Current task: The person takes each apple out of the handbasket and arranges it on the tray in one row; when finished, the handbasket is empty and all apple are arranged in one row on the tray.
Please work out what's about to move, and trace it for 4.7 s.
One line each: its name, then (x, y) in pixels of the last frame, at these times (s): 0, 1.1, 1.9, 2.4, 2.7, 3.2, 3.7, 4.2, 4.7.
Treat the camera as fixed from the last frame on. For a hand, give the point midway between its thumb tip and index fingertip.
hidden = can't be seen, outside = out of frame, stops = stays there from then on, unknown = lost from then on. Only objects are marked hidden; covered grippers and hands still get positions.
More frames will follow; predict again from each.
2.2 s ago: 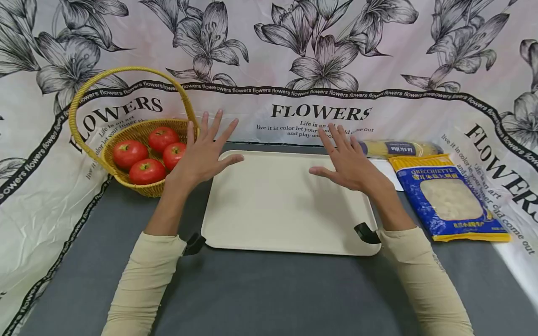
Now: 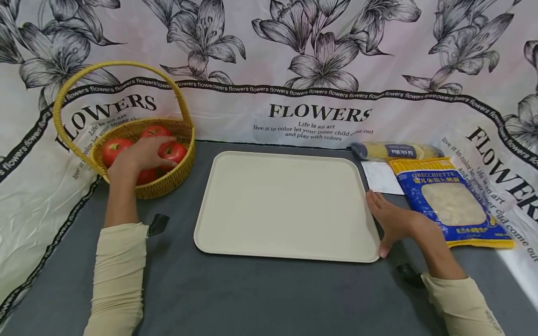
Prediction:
red apple: (171, 154) (172, 155) (169, 145) (185, 140) (213, 142) (265, 139) (296, 145) (322, 155) (337, 167)
left hand: (183, 154) (183, 155) (181, 145) (198, 139) (222, 142) (272, 142) (303, 147) (330, 156) (342, 166)

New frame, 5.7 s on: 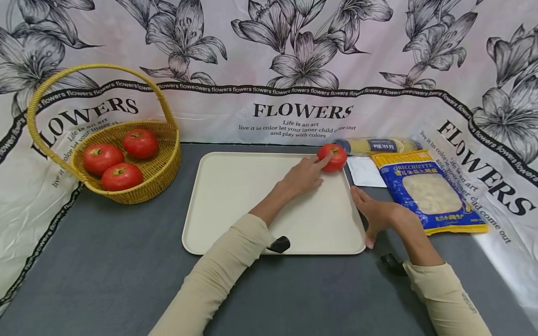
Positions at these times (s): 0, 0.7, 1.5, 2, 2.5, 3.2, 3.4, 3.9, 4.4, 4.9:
red apple: (122, 178) (122, 178) (122, 178) (122, 178) (122, 178) (125, 175) (125, 174) (127, 174) (126, 169) (129, 148)
left hand: (330, 167) (301, 153) (212, 115) (155, 118) (134, 136) (138, 168) (139, 173) (140, 175) (139, 165) (143, 146)

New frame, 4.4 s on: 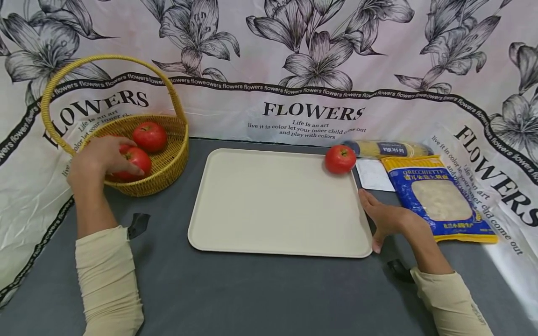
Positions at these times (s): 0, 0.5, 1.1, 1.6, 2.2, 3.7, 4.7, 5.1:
red apple: (134, 163) (137, 143) (169, 133) (224, 133) (291, 147) (303, 159) stops
left hand: (147, 159) (152, 140) (183, 131) (237, 134) (302, 148) (309, 155) (202, 115) (165, 117)

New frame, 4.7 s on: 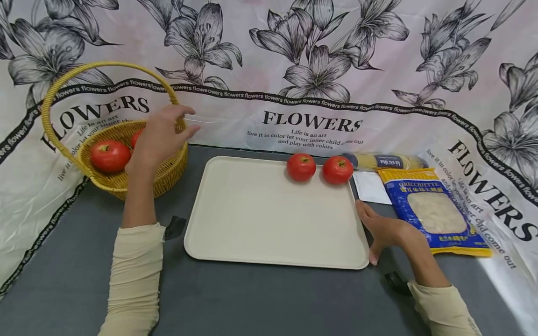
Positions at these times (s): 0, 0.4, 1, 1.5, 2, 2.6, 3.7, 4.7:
red apple: (139, 139) (139, 139) (153, 142) (160, 145) (163, 142) (159, 127) (238, 140) (263, 162)
left hand: (203, 121) (167, 121) (163, 138) (170, 143) (173, 140) (168, 120) (250, 136) (272, 160)

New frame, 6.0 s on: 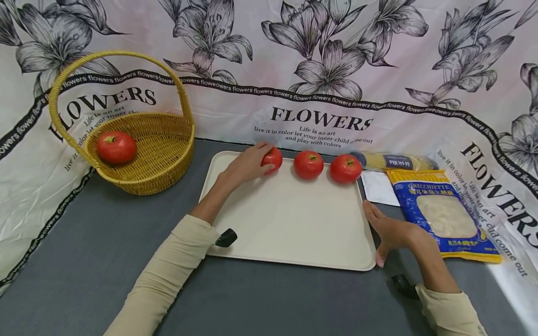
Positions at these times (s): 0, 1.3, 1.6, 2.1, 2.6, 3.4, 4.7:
red apple: (117, 147) (117, 147) (117, 147) (117, 147) (117, 147) (141, 147) (163, 135)
left hand: (278, 155) (259, 133) (241, 124) (195, 111) (144, 115) (149, 138) (177, 132)

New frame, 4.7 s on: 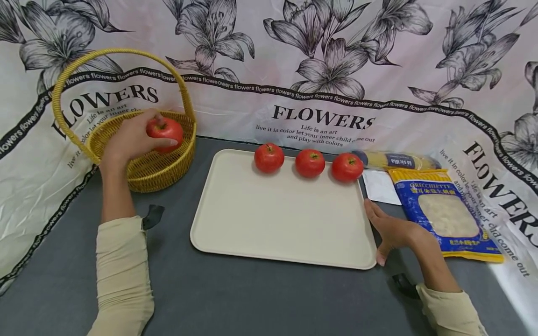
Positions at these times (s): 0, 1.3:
red apple: (165, 133) (233, 148)
left hand: (178, 130) (240, 150)

